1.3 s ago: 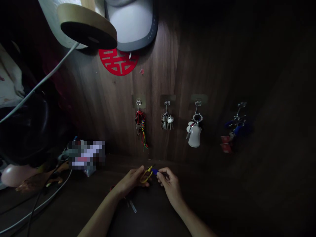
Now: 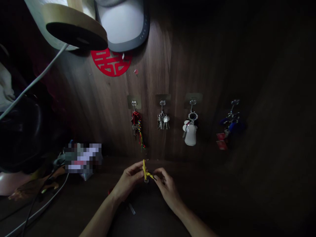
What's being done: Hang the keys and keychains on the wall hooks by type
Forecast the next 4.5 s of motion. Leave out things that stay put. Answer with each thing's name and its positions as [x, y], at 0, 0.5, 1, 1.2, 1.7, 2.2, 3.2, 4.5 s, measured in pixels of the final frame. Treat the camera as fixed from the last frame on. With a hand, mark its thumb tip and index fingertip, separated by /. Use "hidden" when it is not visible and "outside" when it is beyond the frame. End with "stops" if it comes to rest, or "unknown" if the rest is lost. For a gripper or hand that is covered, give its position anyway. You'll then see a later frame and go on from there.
keys with yellow cord and blue fob: [147, 174] [149, 174] [146, 180] [145, 180] [132, 144] [132, 121] [135, 123] [135, 123]
left hand: [145, 173]/[146, 162] [149, 174]/[147, 166] [146, 170]/[146, 165] [145, 168]/[146, 166] [135, 133]/[135, 132] [133, 109]/[132, 109] [131, 134]/[132, 132] [118, 197]/[119, 200]
right hand: [154, 175]/[153, 176] [149, 180]/[150, 175] [150, 178]/[150, 179] [150, 178]/[150, 180] [150, 179]/[149, 181] [149, 179]/[149, 183] [149, 181]/[149, 185] [147, 182]/[147, 187]

